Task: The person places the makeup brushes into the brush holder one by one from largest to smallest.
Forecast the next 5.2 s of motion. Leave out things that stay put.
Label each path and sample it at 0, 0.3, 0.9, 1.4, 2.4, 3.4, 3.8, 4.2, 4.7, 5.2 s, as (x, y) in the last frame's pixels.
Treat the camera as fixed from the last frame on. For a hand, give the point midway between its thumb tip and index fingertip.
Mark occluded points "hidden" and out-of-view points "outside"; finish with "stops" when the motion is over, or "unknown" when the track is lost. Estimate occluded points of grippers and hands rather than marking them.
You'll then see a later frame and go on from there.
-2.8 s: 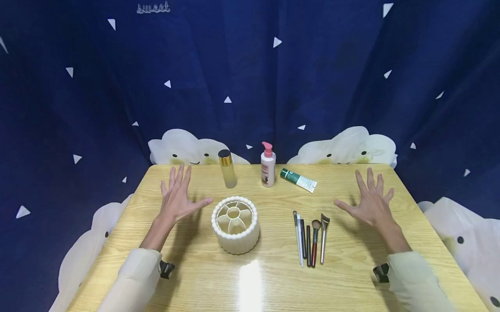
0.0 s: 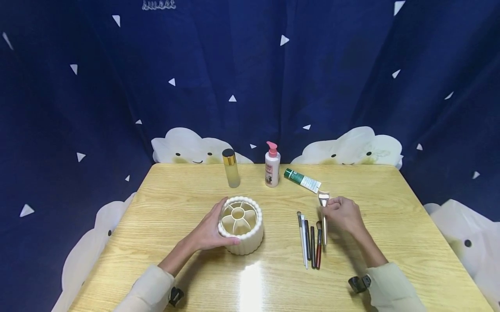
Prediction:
silver angled wide brush: (324, 218) (315, 208) (287, 187) (266, 188) (254, 201) (246, 201) stops
right hand: (326, 206) (318, 195) (293, 178) (275, 182) (257, 198) (260, 203) (282, 200) (306, 205) (323, 227) (322, 239)

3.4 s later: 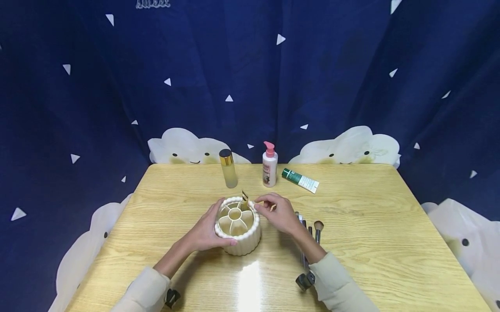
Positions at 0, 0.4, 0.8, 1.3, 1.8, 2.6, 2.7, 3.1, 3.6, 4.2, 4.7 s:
red-handled powder brush: (318, 236) (318, 236) (318, 236) (318, 236) (319, 247) (318, 239) (317, 236) (303, 219) (281, 200) (263, 196) (256, 203)
right hand: (257, 204) (280, 200) (304, 206) (321, 227) (320, 239) (320, 232) (318, 227) (305, 211) (285, 194) (268, 192) (261, 202)

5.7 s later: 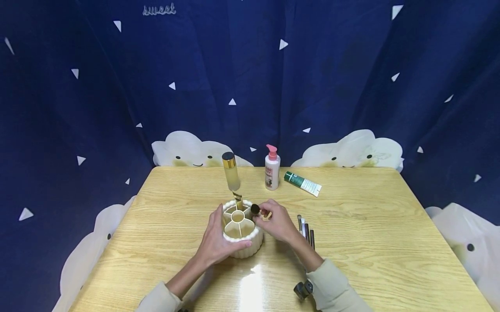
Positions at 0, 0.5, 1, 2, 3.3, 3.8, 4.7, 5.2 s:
slim black makeup brush: (312, 240) (312, 240) (312, 240) (313, 251) (318, 247) (314, 237) (284, 213) (269, 209)
right hand: (257, 216) (269, 212) (305, 210) (318, 233) (320, 235) (315, 223) (291, 201) (280, 199)

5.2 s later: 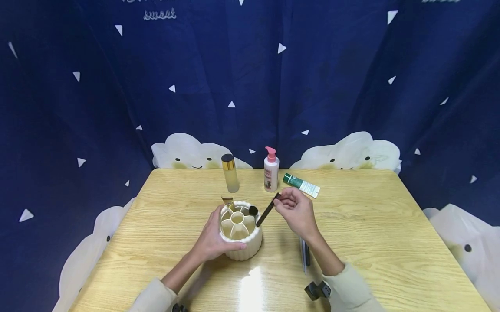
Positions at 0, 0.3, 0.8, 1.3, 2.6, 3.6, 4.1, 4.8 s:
slim black makeup brush: (268, 210) (261, 213) (257, 220) (253, 225) stops
slim dark pencil-like brush: (308, 254) (308, 254) (308, 254) (308, 254) (308, 254) (309, 246) (310, 242) (297, 220)
right hand: (279, 200) (272, 204) (264, 213) (257, 222) (308, 228) (311, 238) (311, 234) (302, 211)

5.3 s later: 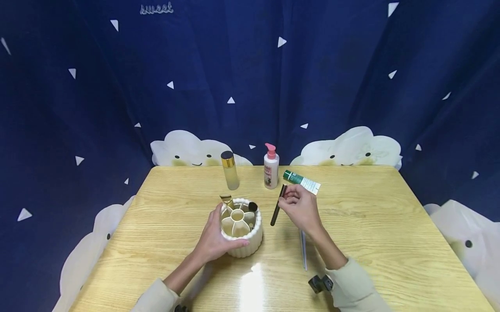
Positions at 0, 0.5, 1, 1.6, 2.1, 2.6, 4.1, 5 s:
slim dark pencil-like brush: (278, 205) (263, 206) (257, 214) (253, 220) stops
right hand: (284, 197) (271, 199) (263, 209) (256, 220) (257, 224) (268, 221) (306, 228) (309, 229)

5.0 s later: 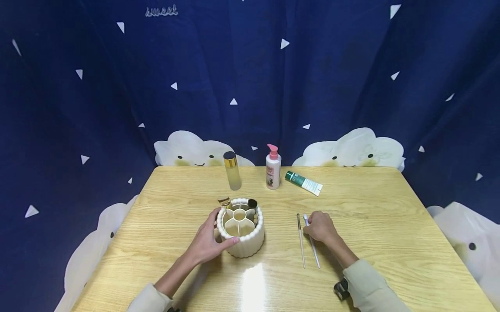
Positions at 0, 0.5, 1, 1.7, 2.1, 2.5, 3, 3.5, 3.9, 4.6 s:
slim white makeup brush: (312, 241) (305, 231) (289, 214) (269, 206) (261, 216) (256, 223) (257, 222) stops
right hand: (311, 230) (304, 214) (292, 199) (278, 197) (268, 210) (261, 219) (260, 223) (287, 220) (303, 219) (303, 229)

